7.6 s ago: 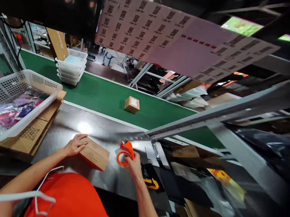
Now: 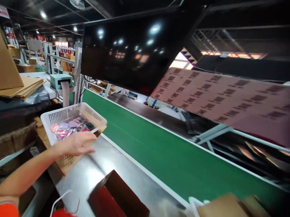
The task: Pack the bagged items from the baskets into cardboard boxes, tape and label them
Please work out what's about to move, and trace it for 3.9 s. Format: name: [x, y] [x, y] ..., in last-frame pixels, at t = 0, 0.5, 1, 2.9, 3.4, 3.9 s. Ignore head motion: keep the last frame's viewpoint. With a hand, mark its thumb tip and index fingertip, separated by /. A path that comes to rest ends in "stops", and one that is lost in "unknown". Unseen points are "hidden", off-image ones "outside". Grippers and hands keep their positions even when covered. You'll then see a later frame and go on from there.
small brown cardboard box: [117, 198] [117, 198] [117, 198] [110, 188] [111, 194] [114, 201]
bunch of purple and pink bagged items: [68, 128] [74, 131] [72, 133] [125, 194] [130, 202] [123, 202]
pink printed card: hidden hidden hidden [144, 185] [153, 200] [133, 199]
left hand: [95, 149]/[98, 139] [62, 144]/[72, 124] [65, 144]/[72, 126] [121, 184]/[125, 181] [119, 195]/[129, 190] [121, 208]/[121, 203]

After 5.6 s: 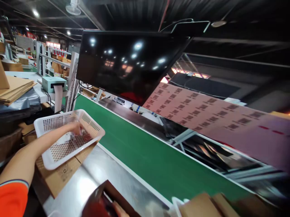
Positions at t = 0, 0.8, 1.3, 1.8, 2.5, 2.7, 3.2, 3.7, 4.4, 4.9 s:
small brown cardboard box: hidden [110, 206] outside outside outside [104, 216] outside outside outside hidden
small handful of bagged items: hidden [115, 141] outside outside hidden hidden hidden hidden hidden hidden

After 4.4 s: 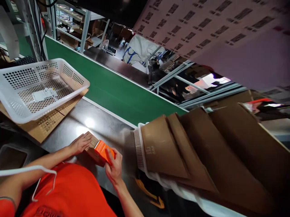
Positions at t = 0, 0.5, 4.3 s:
small brown cardboard box: [94, 149] hidden [98, 144]

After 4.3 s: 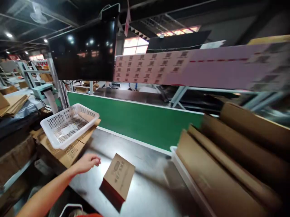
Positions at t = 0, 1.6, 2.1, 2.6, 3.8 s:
white shipping label: [69, 129] [119, 185] [117, 189] [119, 198] [112, 192]
left hand: [99, 159]/[99, 160] [120, 167]/[117, 167] [123, 178]/[120, 179] [123, 181]/[118, 184] [108, 182]/[104, 184]

